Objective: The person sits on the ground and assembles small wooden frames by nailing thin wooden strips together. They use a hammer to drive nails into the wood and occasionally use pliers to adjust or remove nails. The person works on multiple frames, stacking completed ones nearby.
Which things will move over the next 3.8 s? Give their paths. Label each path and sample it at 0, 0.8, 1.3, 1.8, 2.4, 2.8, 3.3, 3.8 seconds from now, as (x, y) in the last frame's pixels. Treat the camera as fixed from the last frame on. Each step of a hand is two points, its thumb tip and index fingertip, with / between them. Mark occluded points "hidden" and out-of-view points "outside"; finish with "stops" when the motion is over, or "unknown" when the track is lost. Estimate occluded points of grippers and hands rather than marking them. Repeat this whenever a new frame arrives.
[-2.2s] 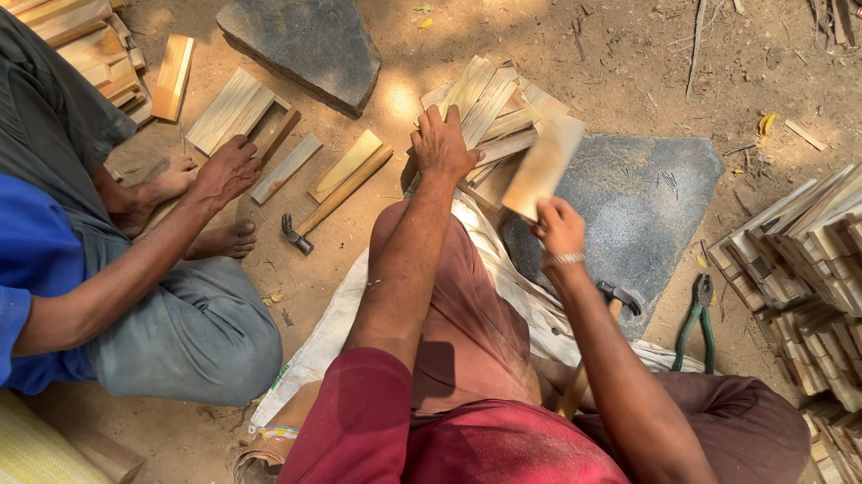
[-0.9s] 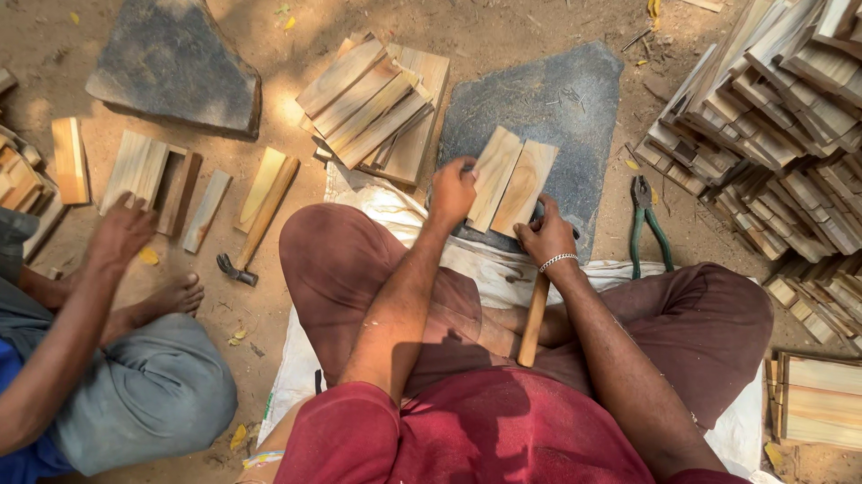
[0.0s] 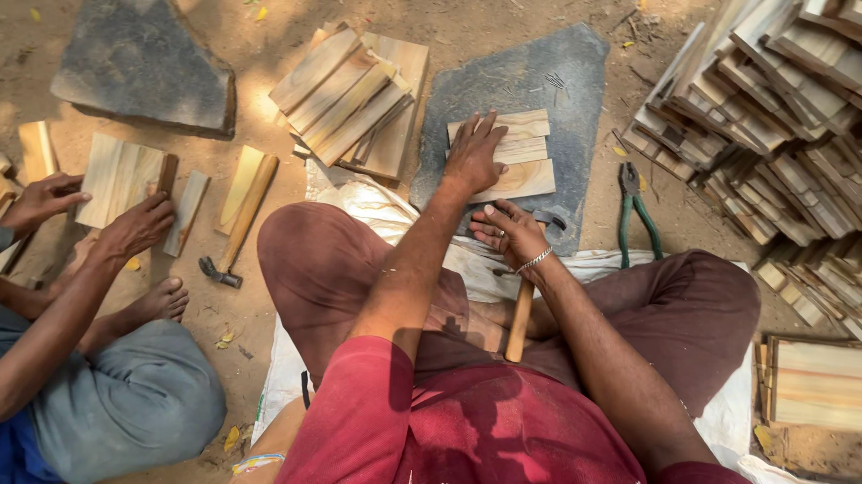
left hand: (506, 169)/(504, 127) (501, 210)/(472, 140) (501, 205)/(473, 133) (475, 188)/(465, 180) (483, 190)/(474, 179) (501, 128)/(495, 120) (533, 88)/(531, 79) (517, 172)/(514, 169)
right hand: (493, 213)/(496, 204) (526, 203)/(559, 140) (525, 198)/(563, 136) (545, 193)/(560, 165) (548, 190)/(559, 168) (553, 190)/(562, 170) stops

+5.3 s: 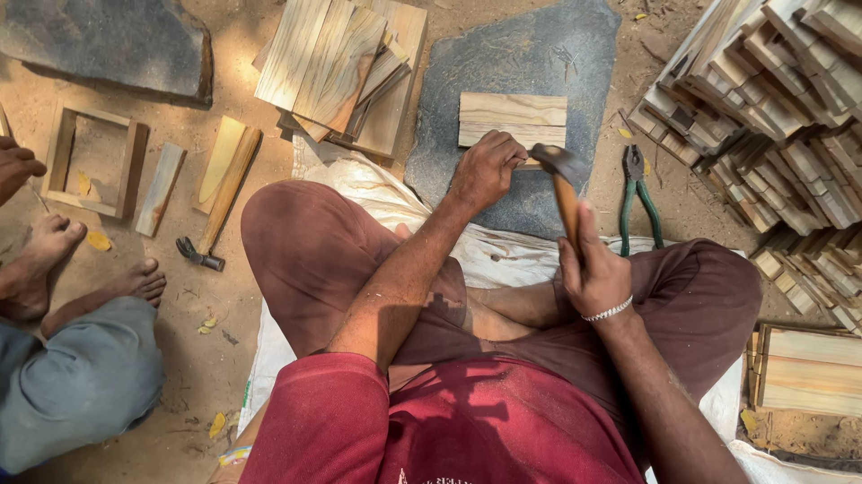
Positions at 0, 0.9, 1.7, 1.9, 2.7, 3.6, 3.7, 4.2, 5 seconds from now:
claw hammer with wooden handle: (568, 208) (603, 206) (608, 213) (574, 214) (562, 198) (573, 163) (566, 171) (569, 175) (647, 123)
wide wooden slat with orange grain: (523, 163) (533, 164) (527, 159) (523, 164) (517, 187) (519, 186) (512, 196) stops
narrow pale wooden strip: (516, 136) (516, 136) (516, 136) (516, 136) (516, 136) (516, 136) (513, 160) (518, 161) (520, 163)
left hand: (521, 160)/(519, 160) (516, 163)/(517, 163) (514, 166)/(514, 142) (515, 165)/(513, 142) (505, 196)/(504, 169) (485, 175)/(474, 146) (483, 182)/(473, 154) (482, 184)/(474, 153) (505, 212)/(510, 181)
right hand: (562, 242)/(587, 199) (571, 239)/(605, 200) (570, 239)/(607, 202) (551, 229)/(586, 186) (552, 229)/(580, 186) (548, 188)/(568, 174) (543, 195)/(567, 180) (546, 202)/(572, 187) (618, 143)/(638, 140)

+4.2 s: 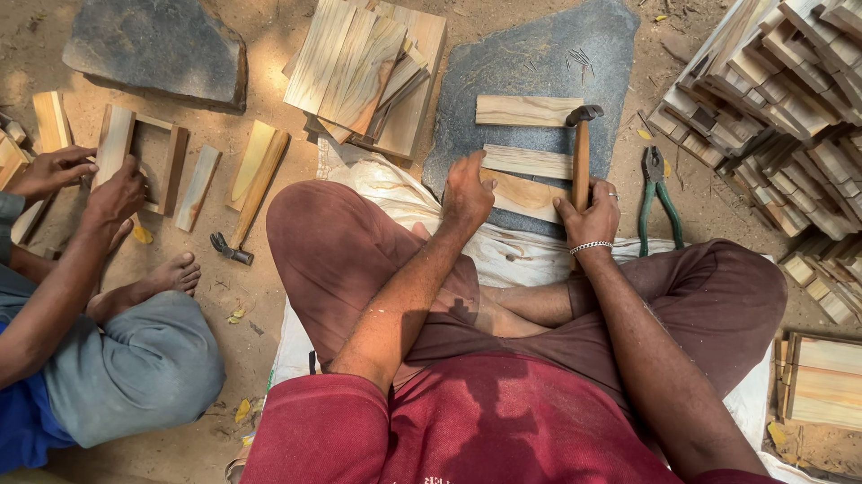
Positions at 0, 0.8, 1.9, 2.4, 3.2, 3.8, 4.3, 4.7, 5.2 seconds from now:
claw hammer with wooden handle: (580, 175) (656, 119) (629, 207) (612, 192) (600, 201) (635, 215) (764, 217) (598, 217) (546, 204)
wide wooden slat with orange grain: (523, 196) (529, 200) (544, 162) (543, 154) (535, 159) (548, 174) (540, 166) (531, 163) (507, 137)
narrow pale wooden strip: (528, 161) (528, 163) (542, 154) (539, 144) (533, 150) (542, 166) (536, 158) (526, 146) (514, 170)
left hand: (492, 185)/(483, 154) (515, 212)/(520, 181) (497, 151)/(509, 140) (498, 155)/(513, 137) (502, 152)/(519, 133) (538, 173)/(543, 160) (485, 166)/(492, 152) (487, 181)/(487, 160) (487, 173)/(463, 140)
right hand: (557, 201)/(583, 186) (627, 140)/(648, 137) (609, 239)/(656, 191) (595, 219)/(628, 177) (582, 214)/(609, 167) (606, 248)/(653, 199) (683, 261)/(780, 236) (581, 242)/(613, 197) (546, 237)/(560, 192)

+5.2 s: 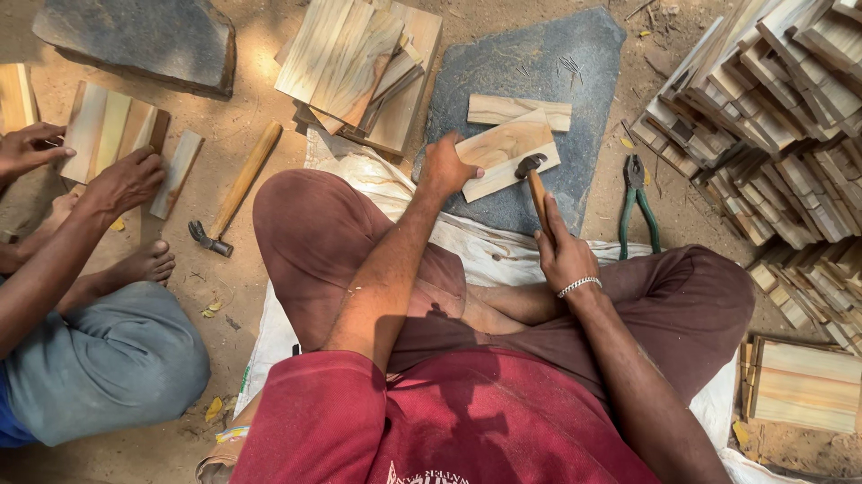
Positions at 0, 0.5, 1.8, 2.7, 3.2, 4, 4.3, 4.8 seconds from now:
claw hammer with wooden handle: (541, 206) (646, 219) (580, 218) (559, 213) (574, 229) (557, 216) (556, 215) (564, 213)
wide wooden slat with orange grain: (504, 140) (532, 175) (542, 191) (518, 191) stops
narrow pale wooden strip: (510, 171) (531, 164) (541, 183) (520, 183) stops
left hand: (484, 172)/(462, 138) (485, 187)/(493, 174) (498, 188)/(510, 185) (490, 124)/(488, 115) (541, 93)/(541, 87) (538, 72)/(541, 77) (532, 68)/(542, 60) (527, 155)/(527, 154)
right hand: (540, 237)/(555, 194) (608, 246)/(662, 213) (569, 250)/(597, 206) (548, 232)/(573, 191) (565, 261)/(593, 219) (544, 247)/(571, 207) (546, 245)/(573, 203) (552, 245)/(581, 204)

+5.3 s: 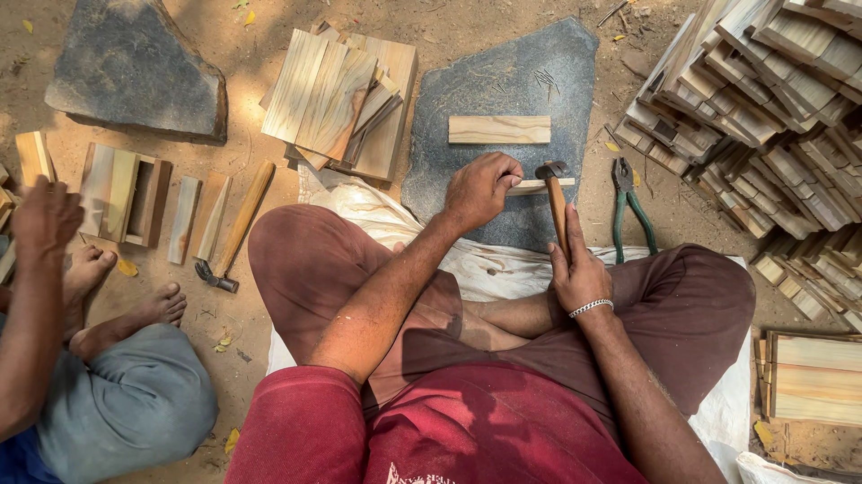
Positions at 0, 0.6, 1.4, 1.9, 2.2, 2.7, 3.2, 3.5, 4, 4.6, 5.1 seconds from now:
claw hammer with wooden handle: (559, 219) (553, 221) (617, 217) (571, 225) (562, 219) (541, 183) (532, 186) (549, 199) (580, 196) (581, 195) (575, 205)
wide wooden slat with orange grain: (523, 190) (519, 189) (526, 188) (520, 186) (520, 188) (503, 200) (503, 205) (499, 203) (499, 203) (499, 203) (500, 216)
narrow pale wooden strip: (523, 183) (519, 182) (525, 181) (519, 179) (519, 180) (501, 173) (503, 176) (499, 175) (499, 175) (499, 175) (499, 188)
yellowish grained wooden strip: (500, 129) (500, 129) (500, 129) (500, 129) (500, 129) (500, 129) (500, 129) (500, 129) (507, 132) (509, 121) (504, 156)
left hand: (515, 177)/(513, 177) (516, 180)/(515, 179) (517, 186)/(515, 173) (510, 187)/(511, 163) (510, 188)/(510, 161) (493, 195)/(492, 178) (497, 192)/(496, 178) (488, 150)/(496, 128) (481, 135)/(485, 135) (477, 131)/(489, 119) (471, 190)/(460, 159)
right hand: (550, 248)/(575, 206) (562, 261)/(578, 214) (600, 255)/(637, 211) (558, 255)/(572, 208) (555, 252)/(572, 206) (537, 213)/(555, 171) (526, 209)/(541, 169) (538, 209)/(566, 173) (562, 201)/(588, 174) (563, 201)/(591, 175) (560, 202)/(576, 182)

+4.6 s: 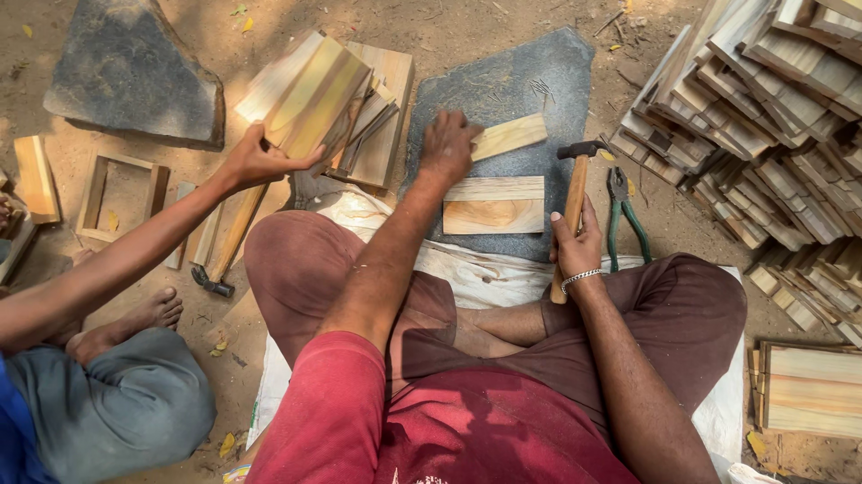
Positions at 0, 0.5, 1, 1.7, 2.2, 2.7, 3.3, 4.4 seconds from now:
claw hammer with wooden handle: (572, 212) (566, 221) (566, 226) (569, 228) (589, 191) (576, 65) (586, 185) (754, 285)
narrow pale wooden strip: (493, 188) (491, 204) (497, 196) (497, 196) (497, 199) (498, 203) (506, 204) (506, 208)
yellowish grained wooden strip: (501, 138) (495, 174) (492, 165) (493, 165) (488, 169) (488, 171) (506, 173) (506, 203)
left hand: (469, 148)/(481, 136) (464, 206)/(453, 176) (467, 192)/(450, 168) (468, 192)/(452, 172) (490, 253)/(487, 182) (487, 251)/(486, 188) (491, 196)/(449, 134) (464, 208)/(476, 197)
right hand: (554, 218)/(581, 192) (552, 218)/(567, 198) (551, 224)/(567, 202) (552, 228)/(572, 205) (570, 200)/(588, 191) (566, 105)/(570, 91) (558, 193)/(566, 185) (639, 272)/(657, 268)

